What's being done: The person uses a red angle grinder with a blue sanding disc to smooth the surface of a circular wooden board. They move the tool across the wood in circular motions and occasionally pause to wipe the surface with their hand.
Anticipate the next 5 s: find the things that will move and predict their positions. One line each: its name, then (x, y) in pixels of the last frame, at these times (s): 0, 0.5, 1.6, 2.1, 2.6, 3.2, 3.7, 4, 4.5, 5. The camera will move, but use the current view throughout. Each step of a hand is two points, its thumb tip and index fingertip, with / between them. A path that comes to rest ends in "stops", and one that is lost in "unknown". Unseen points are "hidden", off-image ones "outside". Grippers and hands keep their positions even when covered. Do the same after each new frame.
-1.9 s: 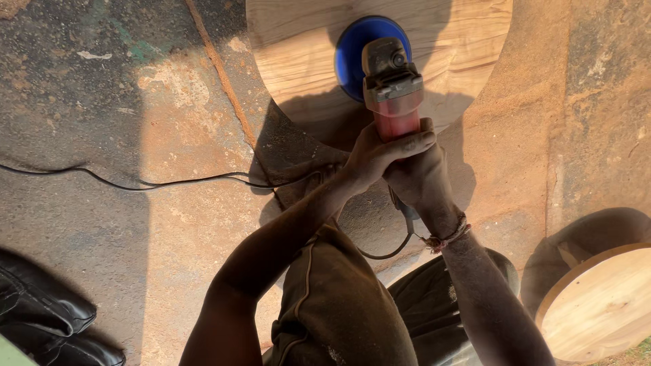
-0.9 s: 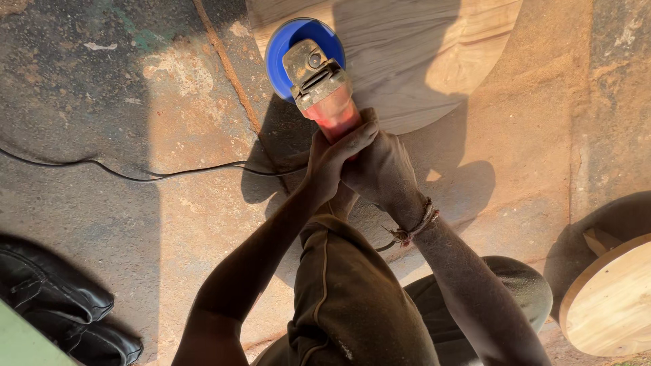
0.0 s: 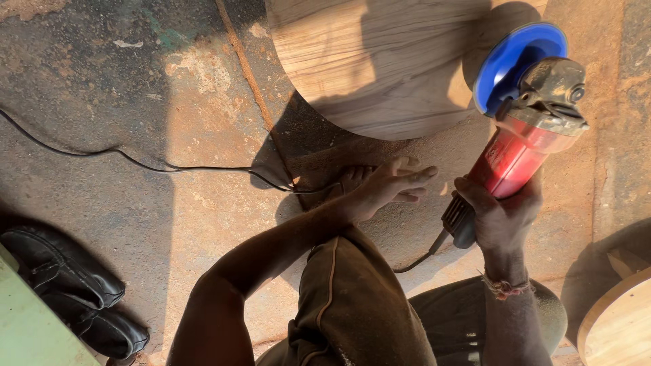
red angle grinder with blue disc: (527, 132) (574, 135) (344, 50) (319, 44) (363, 57) (358, 52) (389, 100) (478, 110) (366, 106) (540, 92)
round wooden board with a small tab: (405, 15) (410, 2) outside stops
left hand: (431, 171)/(427, 163) (388, 113)/(391, 105) (377, 92)/(390, 81) (358, 90)/(368, 82) (377, 102)/(387, 86) (374, 103)/(382, 85) (412, 146)/(418, 138) (495, 162)/(492, 157) (413, 154)/(417, 144) (563, 149)/(538, 163)
right hand: (464, 182)/(489, 169) (500, 180)/(524, 166) (335, 110)/(366, 87) (312, 107)/(337, 79) (332, 117)/(347, 96) (320, 117)/(333, 91) (377, 156)/(402, 137) (446, 165)/(472, 151) (386, 165)/(404, 126) (503, 147)/(530, 127)

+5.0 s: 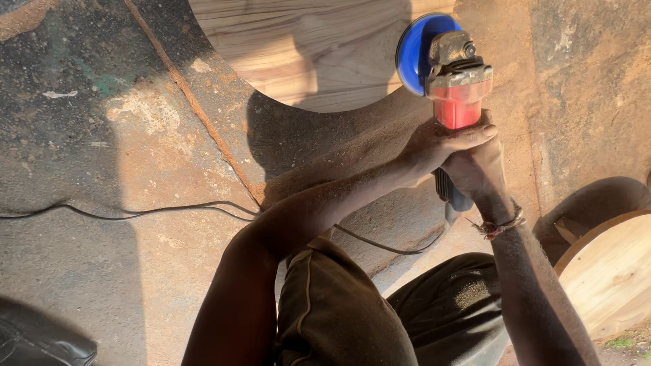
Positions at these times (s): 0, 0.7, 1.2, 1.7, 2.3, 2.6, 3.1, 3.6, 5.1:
red angle grinder with blue disc: (457, 89) (335, 65) (428, 59) (305, 26) (362, 40) outside outside outside outside
left hand: (485, 138)/(471, 152) (379, 110)/(382, 99) (445, 108)/(442, 107) (345, 64)/(349, 60) (392, 78)/(391, 73) (308, 3)/outside outside (257, 13)/outside (314, 0)/(314, 2)
right hand: (437, 143)/(456, 121) (353, 128)/(370, 101) (399, 113)/(411, 94) (318, 91)/(331, 60) (357, 100)/(372, 74) (287, 43)/(298, 4) (381, 14)/outside (254, 65)/(260, 33) (271, 15)/outside

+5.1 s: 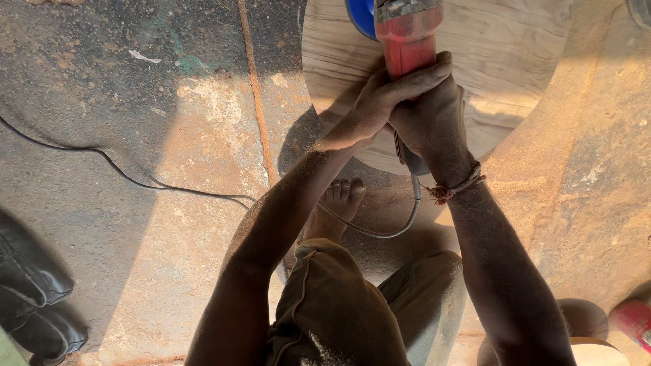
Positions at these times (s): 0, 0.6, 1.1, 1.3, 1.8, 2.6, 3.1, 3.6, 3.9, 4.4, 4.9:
red angle grinder with blue disc: (408, 28) (389, 28) (368, 60) (392, 23) (356, 62) (354, 64) (538, 102) (502, 132) (417, 95) (547, 158) (520, 191)
left hand: (420, 90)/(416, 88) (407, 79)/(415, 73) (406, 99)/(410, 88) (414, 72)/(426, 63) (402, 90)/(409, 80) (398, 109)/(400, 98) (553, 160)/(541, 159) (508, 185)/(496, 181) (449, 141)/(447, 141) (559, 207)/(532, 198) (535, 240)/(515, 231)
right hand: (390, 95)/(414, 78) (371, 100)/(403, 69) (371, 117)/(394, 86) (377, 94)/(405, 65) (367, 113)/(390, 82) (370, 130)/(392, 99) (491, 157)/(522, 147) (459, 177)/(481, 165) (416, 156)/(433, 146) (500, 200)/(515, 194) (476, 227)/(500, 225)

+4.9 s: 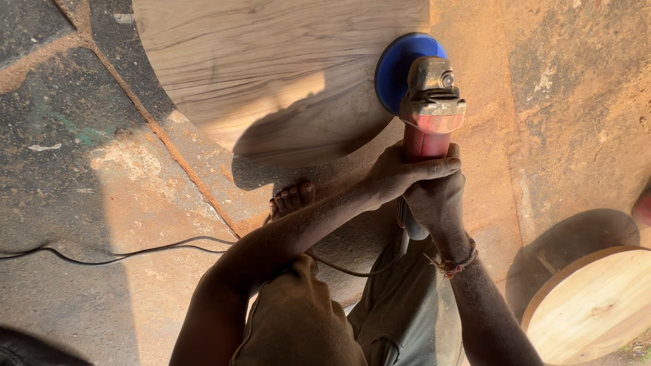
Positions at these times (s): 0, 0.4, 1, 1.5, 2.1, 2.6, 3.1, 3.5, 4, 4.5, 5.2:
red angle grinder with blue disc: (429, 118) (307, 96) (418, 13) (425, 81) (293, 56) outside (429, 30) (428, 88) (442, 170) (550, 138) (566, 160)
left hand: (452, 167)/(446, 158) (349, 134)/(352, 124) (435, 75)/(425, 83) (451, 132)/(451, 128) (331, 106)/(341, 93) outside (454, 88)/(454, 80) (447, 147)/(440, 146) (426, 252)/(421, 198) (429, 238)/(434, 212) outside
right hand: (406, 172)/(428, 159) (323, 154)/(339, 127) (397, 91)/(420, 64) (405, 145)/(428, 122) (308, 124)/(327, 94) outside (399, 105)/(414, 87) (393, 151)/(416, 134) (394, 221)/(424, 204) (468, 180)/(477, 170) (503, 186)/(511, 175)

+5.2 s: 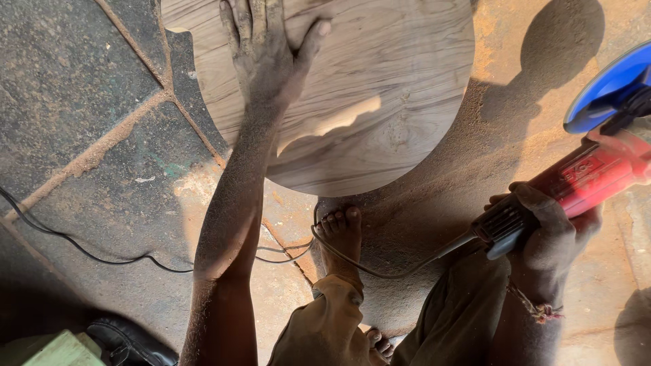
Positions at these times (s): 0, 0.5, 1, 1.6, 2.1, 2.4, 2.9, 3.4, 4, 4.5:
red angle grinder with blue disc: (600, 163) (596, 171) (583, 177) (302, 98) (76, 194) (93, 215) (122, 204) (131, 200) (146, 197) (151, 193)
left hand: (332, 38)/(281, 8) (448, 147)/(435, 71) (215, 113)/(157, 98) (295, 190)/(312, 169) (162, 228)/(147, 217) (157, 222)/(139, 229) (171, 207)/(155, 228) (176, 200)/(155, 224) (183, 197)/(163, 220) (188, 192)/(161, 219)
right hand: (525, 195)/(537, 183) (542, 187)/(554, 182) (534, 196)/(556, 178) (301, 194)/(275, 149) (144, 219)/(143, 178) (231, 130)/(220, 43) (249, 121)/(249, 33) (227, 176)/(196, 113) (185, 18)/outside (343, 43)/outside

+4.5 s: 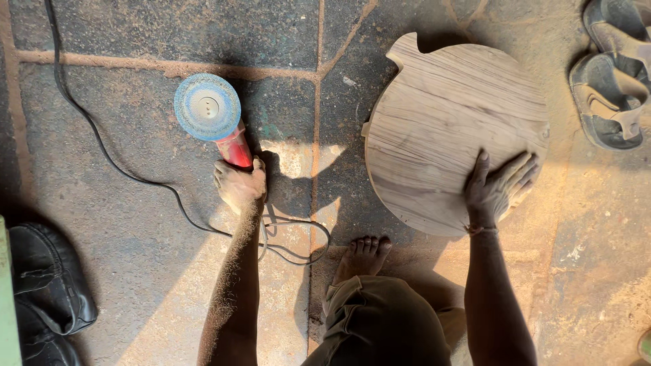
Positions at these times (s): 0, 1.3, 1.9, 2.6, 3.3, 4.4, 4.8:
red angle grinder with blue disc: (226, 134) (225, 130) (229, 126) (240, 127) (240, 123) (244, 127) (250, 133)
left hand: (259, 156)/(211, 160) (255, 157)/(210, 159) (261, 155)/(215, 157) (270, 152)/(233, 156) (274, 148)/(227, 151) (278, 151)/(235, 153) (281, 161)/(233, 159)
right hand: (481, 153)/(530, 155) (424, 141)/(471, 107) (421, 133)/(455, 92) (381, 150)/(408, 109) (460, 171)/(518, 163) (459, 148)/(502, 120) (424, 102)/(466, 66)

